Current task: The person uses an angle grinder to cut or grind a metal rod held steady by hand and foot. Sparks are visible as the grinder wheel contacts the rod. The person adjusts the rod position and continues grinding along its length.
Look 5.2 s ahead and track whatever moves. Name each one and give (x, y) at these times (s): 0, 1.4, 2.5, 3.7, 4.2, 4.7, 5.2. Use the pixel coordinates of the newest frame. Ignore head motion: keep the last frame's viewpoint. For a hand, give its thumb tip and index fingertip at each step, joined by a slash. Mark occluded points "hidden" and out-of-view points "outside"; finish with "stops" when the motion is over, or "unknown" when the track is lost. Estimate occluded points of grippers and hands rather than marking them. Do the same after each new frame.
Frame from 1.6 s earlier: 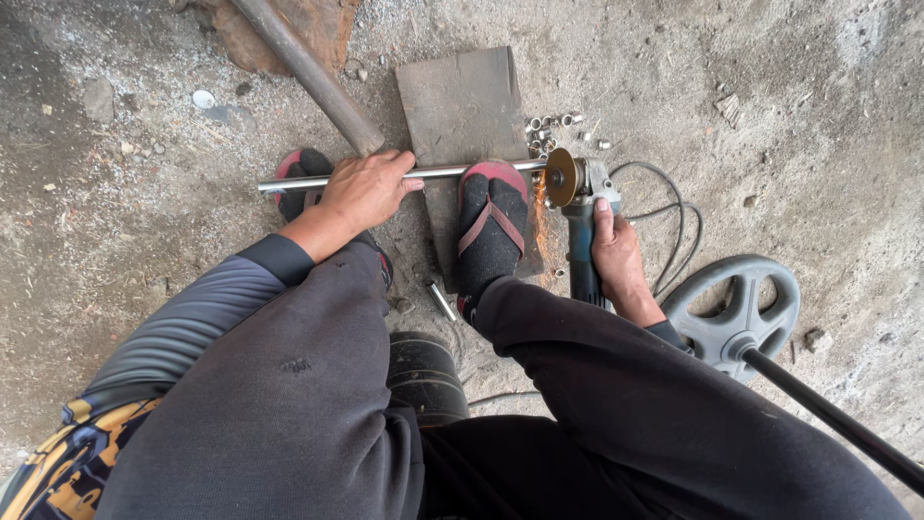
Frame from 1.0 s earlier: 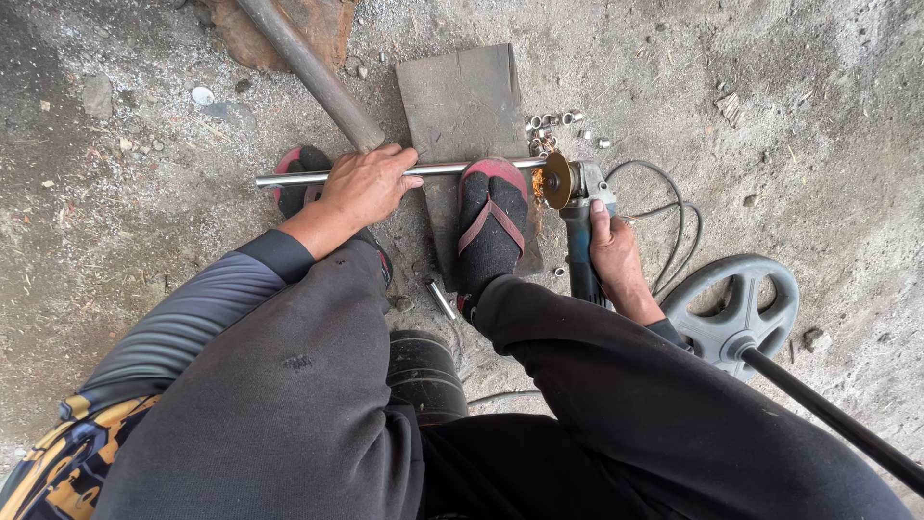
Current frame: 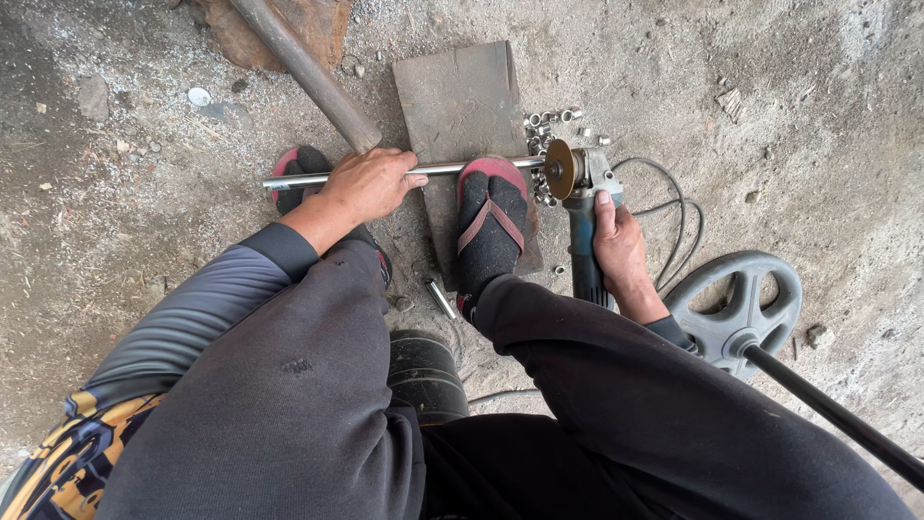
left hand: (425, 180)/(405, 178) (427, 182)/(404, 180) (410, 176)/(388, 177) (407, 182)/(394, 171) (406, 181)/(393, 171) (404, 182)/(393, 171) (412, 174)/(392, 173)

